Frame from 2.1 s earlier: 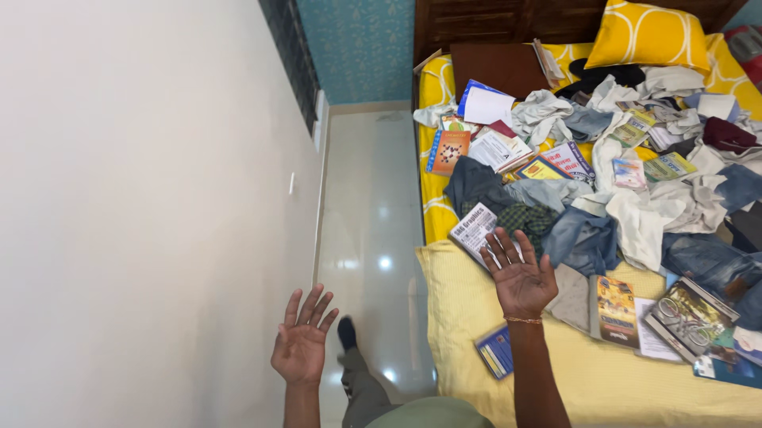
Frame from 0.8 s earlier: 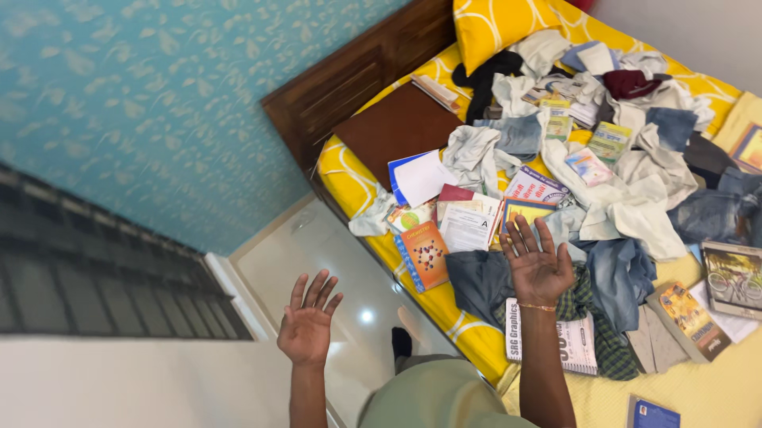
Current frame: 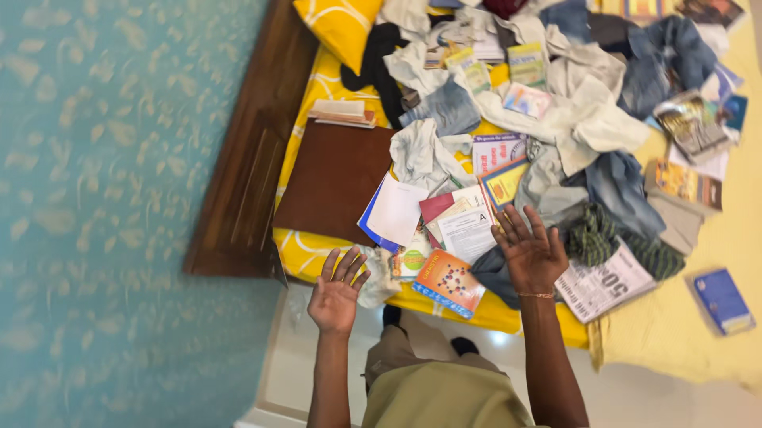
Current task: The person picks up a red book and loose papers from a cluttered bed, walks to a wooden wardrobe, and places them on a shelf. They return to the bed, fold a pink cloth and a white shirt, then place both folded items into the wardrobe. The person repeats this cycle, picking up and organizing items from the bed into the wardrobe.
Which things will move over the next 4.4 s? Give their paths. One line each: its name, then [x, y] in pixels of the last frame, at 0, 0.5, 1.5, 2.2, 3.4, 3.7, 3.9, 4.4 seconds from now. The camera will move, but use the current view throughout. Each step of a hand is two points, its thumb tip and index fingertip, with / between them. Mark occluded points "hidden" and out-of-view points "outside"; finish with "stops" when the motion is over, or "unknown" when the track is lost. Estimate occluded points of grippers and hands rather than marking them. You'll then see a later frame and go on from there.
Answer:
white long-sleeved shirt: [421, 155] [421, 155] [419, 151] [419, 148] [396, 127] [377, 151] [370, 187] [380, 248]
left hand: [316, 278]/[337, 250] [335, 188]/[357, 177] [406, 164]/[404, 160] [401, 157]/[404, 151] [396, 129]/[381, 79] [391, 142]/[362, 79] [380, 181]/[357, 119] [369, 223]/[367, 174]
right hand: [557, 230]/[526, 207] [497, 193]/[479, 176] [428, 171]/[431, 163] [421, 166]/[425, 161] [413, 113]/[415, 81] [376, 145]/[381, 79] [375, 178]/[381, 116] [409, 208]/[410, 170]

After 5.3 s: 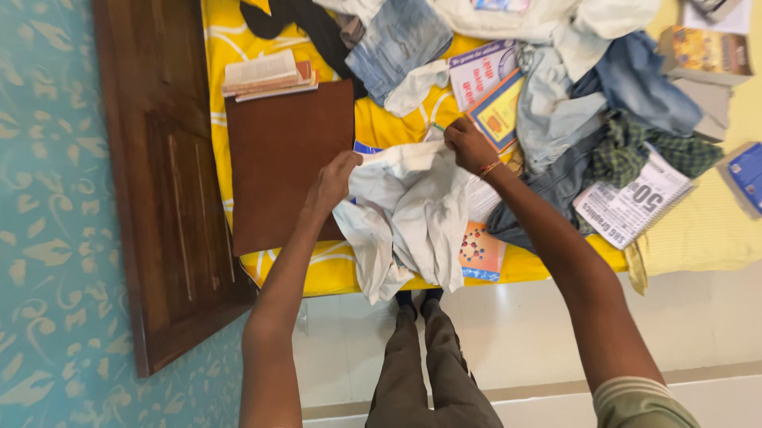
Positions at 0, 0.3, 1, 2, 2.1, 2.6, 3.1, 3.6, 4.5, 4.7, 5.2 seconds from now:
white long-sleeved shirt: [405, 216] [404, 192] [391, 179] [398, 159] [398, 159] [407, 172] [405, 190] [401, 203] [393, 195] [393, 195] [385, 193]
left hand: [343, 171]/[360, 158] [344, 146]/[343, 141] [347, 196]/[357, 169] [364, 191]/[357, 185] [392, 222]/[395, 213] [411, 259]/[409, 252] [355, 289]/[349, 282] [350, 315]/[353, 305] [293, 230]/[285, 225] [297, 220]/[282, 213] [285, 195]/[273, 184]
right hand: [457, 147]/[451, 143] [458, 128]/[445, 108] [437, 190]/[433, 168] [454, 187]/[454, 170] [446, 212]/[450, 193] [445, 247]/[452, 236] [481, 255]/[484, 247] [482, 270]/[481, 265] [364, 268]/[353, 261] [314, 262]/[307, 244] [299, 241]/[298, 227]

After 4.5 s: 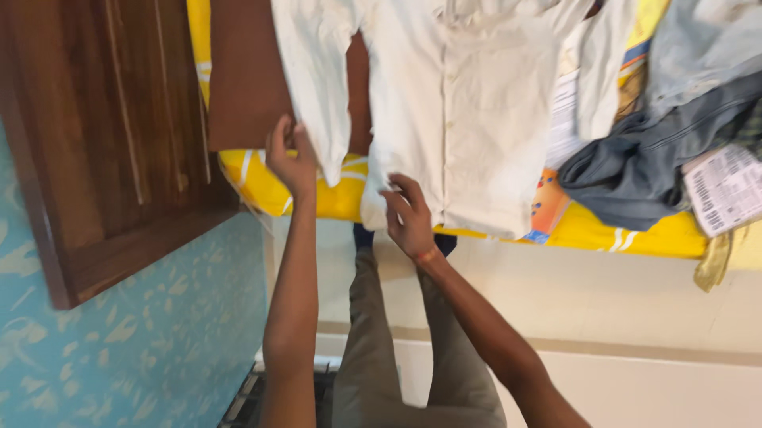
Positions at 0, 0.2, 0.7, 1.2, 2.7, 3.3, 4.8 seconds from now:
white long-sleeved shirt: [452, 107] [452, 107] [439, 99] [442, 107] [446, 113] [464, 94] [438, 121]
left hand: [299, 128]/[288, 118] [305, 114]/[284, 99] [292, 70]/[275, 47] outside [607, 96]/[614, 75] [589, 99]/[580, 90] [536, 133]/[526, 104]
right hand: [394, 204]/[383, 192] [324, 182]/[319, 154] [307, 148]/[309, 125] [371, 201]/[379, 180] [593, 132]/[599, 130] [621, 144]/[633, 127] [516, 205]/[539, 187]

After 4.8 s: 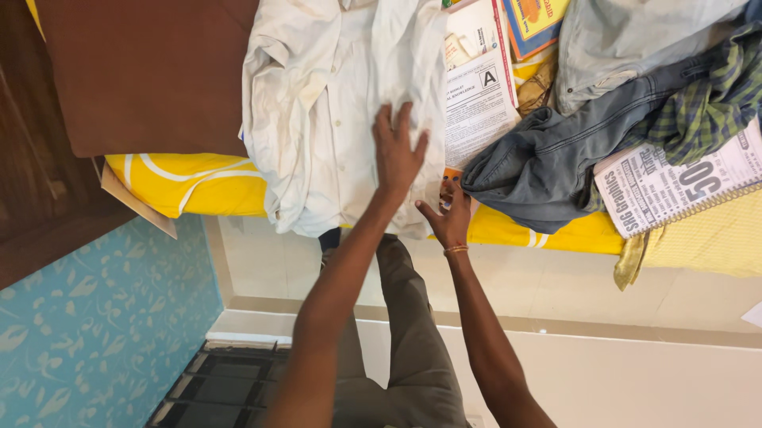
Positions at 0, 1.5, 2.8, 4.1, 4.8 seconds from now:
white long-sleeved shirt: [345, 107] [327, 125] [338, 134] [322, 133] [328, 97]
left hand: [425, 132]/[408, 101] [295, 212]/[289, 203] [339, 239]/[331, 215] [280, 171]/[281, 161] [310, 142]/[321, 112]
right hand: [419, 204]/[445, 184] [320, 236]/[319, 206] [355, 222]/[357, 212] [358, 171]/[364, 152] [353, 156]/[332, 123]

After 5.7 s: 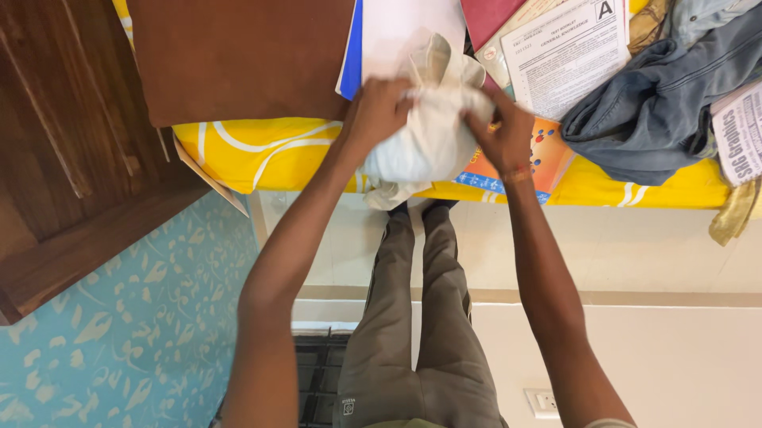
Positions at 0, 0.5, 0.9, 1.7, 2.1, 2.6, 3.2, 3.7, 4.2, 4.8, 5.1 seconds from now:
white long-sleeved shirt: [426, 125] [428, 119] [429, 116] [709, 344] outside outside outside outside hidden hidden hidden
left hand: [415, 100]/[413, 89] [384, 161]/[349, 139] [403, 158]/[392, 143] [623, 377]/[610, 314] outside outside outside outside unknown
right hand: [465, 113]/[479, 90] [454, 166]/[482, 146] [455, 159]/[461, 159] outside outside outside outside outside unknown

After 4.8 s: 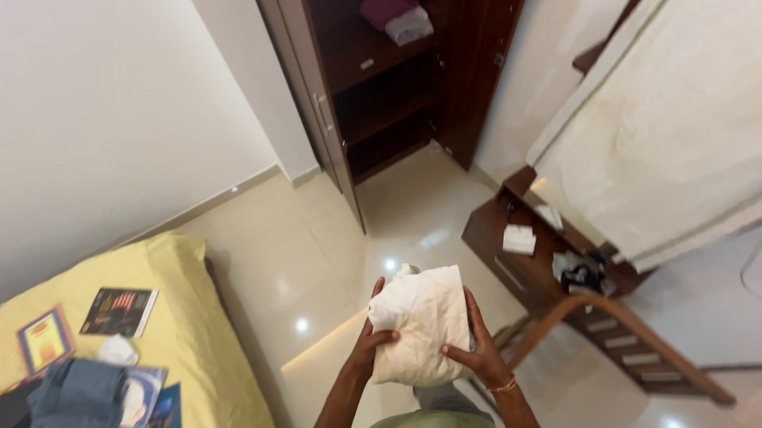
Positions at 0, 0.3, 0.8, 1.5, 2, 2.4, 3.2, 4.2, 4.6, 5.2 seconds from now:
white long-sleeved shirt: [419, 326] [431, 225] [428, 114] [424, 27] [422, 3] outside [402, 4] [402, 15] [403, 7] outside
left hand: [395, 340]/[382, 277] [410, 233]/[397, 192] [413, 117]/[397, 95] [413, 28]/[400, 17] [412, 2]/[392, 1] [399, 7]/[383, 5] [393, 16]/[379, 9] [407, 38]/[397, 10] [408, 22]/[396, 1] outside
right hand: [442, 351]/[463, 289] [453, 242]/[465, 196] [445, 125]/[446, 102] [441, 29]/[442, 18] [436, 4]/outside outside [403, 2]/outside [405, 30]/[400, 12] [408, 22]/[402, 4] outside

